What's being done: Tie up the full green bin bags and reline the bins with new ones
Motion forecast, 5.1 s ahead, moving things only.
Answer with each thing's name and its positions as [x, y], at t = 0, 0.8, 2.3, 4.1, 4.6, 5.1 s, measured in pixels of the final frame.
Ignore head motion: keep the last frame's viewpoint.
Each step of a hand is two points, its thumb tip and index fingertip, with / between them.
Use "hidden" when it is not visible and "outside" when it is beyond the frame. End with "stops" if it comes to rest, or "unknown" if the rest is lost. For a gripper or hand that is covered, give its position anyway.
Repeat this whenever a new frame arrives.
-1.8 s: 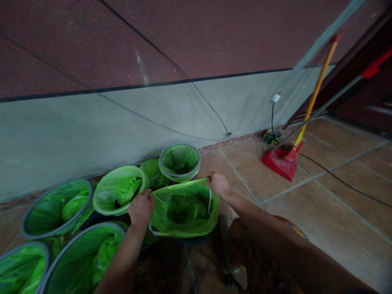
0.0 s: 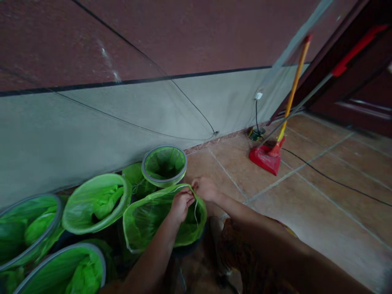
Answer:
green drawstring bin bag: [162, 218] [175, 216] [177, 229] [181, 226] [180, 228] [179, 223]
right hand: [193, 192]/[191, 190] [196, 169]/[194, 173] [174, 172]/[173, 170] [180, 203]/[173, 204] [173, 213]/[169, 214] [181, 196]/[182, 201]

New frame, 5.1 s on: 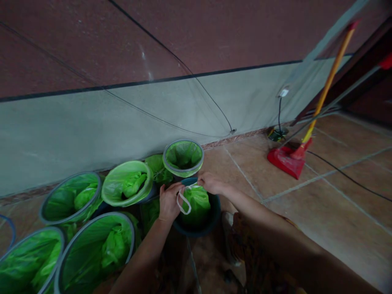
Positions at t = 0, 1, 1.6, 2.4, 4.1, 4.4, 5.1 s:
green drawstring bin bag: [196, 206] [197, 208] [194, 209] [198, 209] [188, 213] [184, 214] [125, 154]
left hand: [183, 189]/[187, 189] [193, 190]/[194, 194] [189, 191]/[187, 189] [189, 190]/[188, 185] unknown
right hand: [199, 183]/[199, 188] [188, 175]/[187, 185] [191, 192]/[192, 196] [192, 191]/[191, 197] [192, 214]/[181, 186] [183, 191]/[184, 192] [132, 140]/[133, 136]

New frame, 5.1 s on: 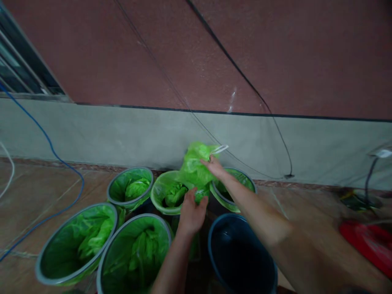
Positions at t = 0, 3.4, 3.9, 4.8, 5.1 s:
green drawstring bin bag: hidden [196, 205] [258, 238] [276, 273] [279, 284]
left hand: [202, 194]/[195, 186] [225, 224]/[226, 217] [263, 260]/[250, 227] [239, 231]/[226, 220] [259, 237]/[246, 225]

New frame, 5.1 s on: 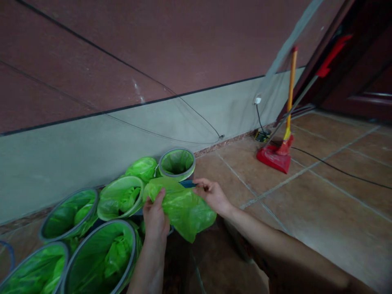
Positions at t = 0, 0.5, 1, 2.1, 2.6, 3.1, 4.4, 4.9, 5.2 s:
green drawstring bin bag: [183, 208] [189, 197] [187, 197] [188, 194] [183, 195] [189, 202] [212, 198] [211, 199] [214, 204]
left hand: [165, 189]/[160, 186] [140, 190]/[137, 188] [137, 188]/[140, 185] [132, 191]/[129, 188] [121, 191]/[116, 195] [160, 183]/[153, 174] [180, 206]/[184, 207] [174, 206]/[178, 208] [176, 208]/[175, 191]
right hand: [192, 190]/[191, 184] [229, 156]/[229, 159] [231, 155]/[234, 156] [232, 157]/[236, 154] [230, 154]/[232, 157] [206, 170]/[204, 164] [251, 142]/[248, 147] [279, 143]/[275, 148] unknown

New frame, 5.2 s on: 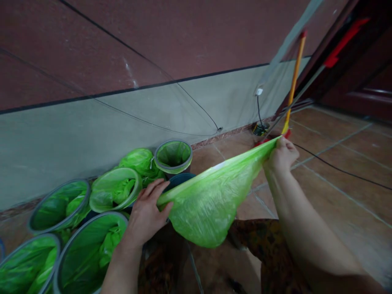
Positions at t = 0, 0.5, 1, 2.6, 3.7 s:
green drawstring bin bag: [211, 198] [203, 193] [189, 196] [169, 190] [206, 163]
left hand: [171, 202]/[170, 185] [150, 186]/[147, 187] [140, 193]/[134, 174] [151, 181]/[153, 179] [170, 189]/[159, 173]

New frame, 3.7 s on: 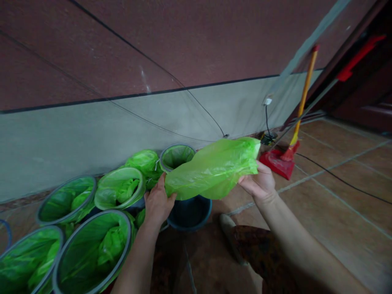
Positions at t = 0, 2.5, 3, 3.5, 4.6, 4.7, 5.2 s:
green drawstring bin bag: [211, 170] [192, 186] [187, 197] [187, 205] [181, 208] [182, 208] [186, 206]
left hand: [174, 192]/[164, 175] [193, 216]/[191, 203] [182, 194]/[181, 199] [182, 206]/[186, 206] [185, 199]/[184, 201] [185, 199]/[186, 202] [177, 206]/[179, 209]
right hand: [245, 157]/[240, 160] [204, 187]/[202, 187] unknown

